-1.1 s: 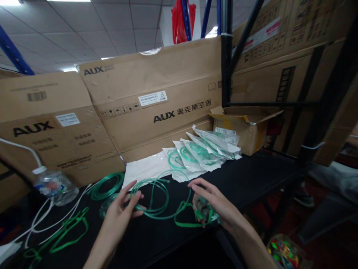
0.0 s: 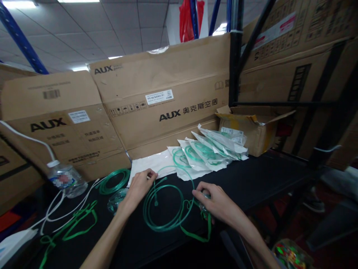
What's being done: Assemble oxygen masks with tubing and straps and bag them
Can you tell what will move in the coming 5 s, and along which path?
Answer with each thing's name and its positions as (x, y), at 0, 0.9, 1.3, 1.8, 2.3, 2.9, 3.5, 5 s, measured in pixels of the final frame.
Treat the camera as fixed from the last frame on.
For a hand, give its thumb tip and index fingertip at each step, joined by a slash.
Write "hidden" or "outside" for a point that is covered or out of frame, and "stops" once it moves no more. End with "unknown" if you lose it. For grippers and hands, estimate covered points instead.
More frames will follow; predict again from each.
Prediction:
clear oxygen mask with green strap: (205, 203) (195, 227) (193, 229) hidden hidden hidden hidden (198, 202)
coiled green tubing: (164, 205) (160, 205) (162, 205) (159, 210) (157, 215) (155, 209) (155, 210) (154, 215)
left hand: (156, 174)/(157, 177) (139, 219)/(141, 216) (153, 199)/(151, 191) (147, 199)/(154, 193) (159, 187)/(160, 185) (163, 184)/(165, 181) (163, 181)/(163, 181) (184, 226)/(183, 209)
right hand: (193, 191)/(197, 199) (180, 234)/(176, 232) (178, 230)/(176, 231) (171, 222)/(169, 224) (178, 220)/(176, 221) (174, 223)/(173, 225) (177, 223)/(174, 224) (180, 200)/(189, 202)

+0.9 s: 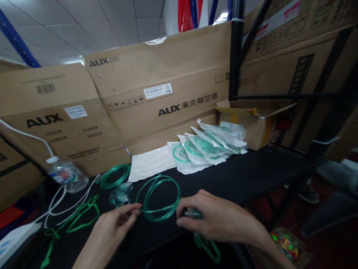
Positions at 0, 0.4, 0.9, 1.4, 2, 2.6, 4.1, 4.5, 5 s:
clear oxygen mask with green strap: (195, 217) (193, 219) hidden hidden hidden hidden (198, 194) (201, 198) (200, 223)
coiled green tubing: (160, 198) (162, 198) (160, 203) (158, 207) (155, 202) (156, 203) (155, 207) stops
left hand: (140, 211)/(142, 208) (153, 192)/(152, 185) (148, 192)/(154, 187) (159, 181)/(160, 179) (163, 178)/(165, 175) (163, 175)/(163, 175) (184, 217)/(183, 201) (176, 217)/(177, 213) (175, 219)/(179, 214)
right hand: (180, 224)/(177, 222) (178, 220)/(177, 221) (171, 213)/(170, 216) (179, 212)/(176, 212) (174, 214)/(173, 216) (178, 214)/(175, 215) (180, 192)/(189, 195) (178, 180)/(186, 195) (187, 231)/(185, 215)

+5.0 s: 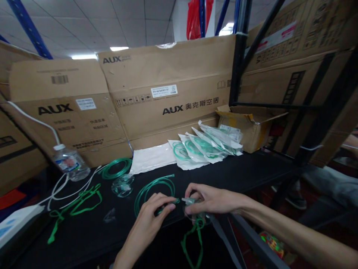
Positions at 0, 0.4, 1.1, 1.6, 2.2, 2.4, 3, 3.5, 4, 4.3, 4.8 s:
clear oxygen mask with green strap: (196, 209) (196, 207) (194, 211) (193, 216) (190, 211) (185, 203) (175, 190) (182, 190) stops
coiled green tubing: (154, 197) (155, 197) (156, 197) (156, 198) (157, 198) (156, 201) (159, 212) (158, 210) (156, 209) (157, 213) (159, 216)
left hand: (174, 206)/(178, 203) (175, 208)/(179, 207) (175, 213)/(180, 212) (176, 214)/(182, 213) (170, 207)/(173, 199) (157, 189)/(154, 176) (153, 192)/(154, 189) (165, 170)/(163, 171) (149, 181)/(150, 177) (142, 198)/(148, 193) (149, 205)/(149, 198)
right hand: (185, 213)/(184, 202) (181, 215)/(182, 215) (187, 216)/(186, 220) (182, 213)/(184, 225) (182, 217)/(180, 218) (182, 212)/(179, 207) (183, 206)/(167, 199) (193, 216)/(191, 226) (174, 206)/(164, 249) (181, 197)/(163, 243) (175, 208)/(164, 249)

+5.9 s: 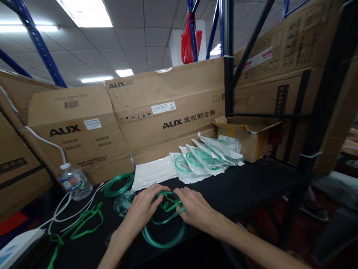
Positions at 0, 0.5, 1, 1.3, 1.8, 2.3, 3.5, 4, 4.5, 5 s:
clear oxygen mask with green strap: hidden hidden (186, 203) (185, 205) (186, 207) (193, 208) (197, 211) (229, 181) (265, 219) (275, 251)
coiled green tubing: (163, 220) (162, 205) (161, 193) (161, 192) (174, 186) (184, 180) (178, 185) (192, 167) (214, 202) (214, 227)
white and clear packaging pouch: (154, 173) (154, 173) (154, 173) (154, 173) (154, 173) (154, 173) (158, 163) (155, 206) (169, 219) (167, 212)
left hand: (163, 196)/(171, 191) (164, 181)/(167, 179) (157, 178)/(157, 175) (156, 172)/(155, 170) (166, 178)/(166, 182) (153, 178)/(151, 178) (138, 164)/(138, 162) (177, 204)/(183, 200) (173, 223)/(173, 214) (181, 249)/(187, 228)
right hand: (179, 207)/(173, 196) (166, 218)/(169, 192) (167, 194)/(169, 187) (170, 191)/(169, 184) (181, 184)/(183, 188) (187, 185)/(189, 189) (189, 186)/(193, 191) (219, 164)/(218, 166) (231, 196)/(218, 193) (233, 215)/(227, 214)

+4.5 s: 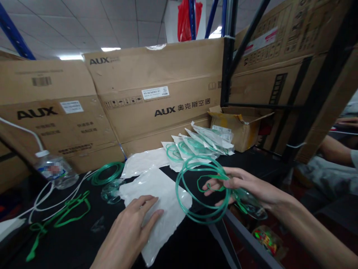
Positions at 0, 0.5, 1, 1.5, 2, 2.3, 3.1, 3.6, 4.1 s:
clear oxygen mask with green strap: (249, 204) (253, 231) (260, 254) (244, 261) (224, 258) (208, 252) (204, 242) (198, 240) (193, 227)
coiled green tubing: (202, 190) (201, 213) (205, 233) (195, 241) (188, 225) (181, 214) (175, 210) (178, 212) (171, 208)
white and clear packaging pouch: (157, 207) (156, 200) (155, 197) (156, 204) (163, 199) (164, 196) (163, 194) (168, 196) (164, 199)
left hand: (161, 211)/(162, 201) (169, 233)/(175, 214) (167, 223)/(171, 210) (166, 212)/(169, 214) (180, 223)/(184, 222) (185, 220)/(189, 222) (179, 211)/(181, 212) (177, 209)/(183, 203) (178, 219)/(185, 209)
right hand: (220, 184)/(207, 181) (220, 202)/(214, 201) (227, 227)/(218, 227) (211, 231)/(207, 233) (194, 218)/(190, 213) (195, 210)/(191, 208) (194, 206)/(187, 205) (191, 232)/(181, 206) (193, 234)/(186, 203)

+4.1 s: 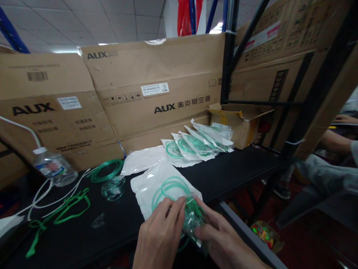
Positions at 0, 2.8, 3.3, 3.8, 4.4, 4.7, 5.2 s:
clear oxygen mask with green strap: (194, 221) hidden (209, 145) hidden hidden hidden hidden
coiled green tubing: (172, 203) hidden (187, 136) (205, 131) (209, 130) hidden hidden
white and clear packaging pouch: (165, 194) hidden (191, 140) (209, 130) (211, 129) (212, 130) (211, 135)

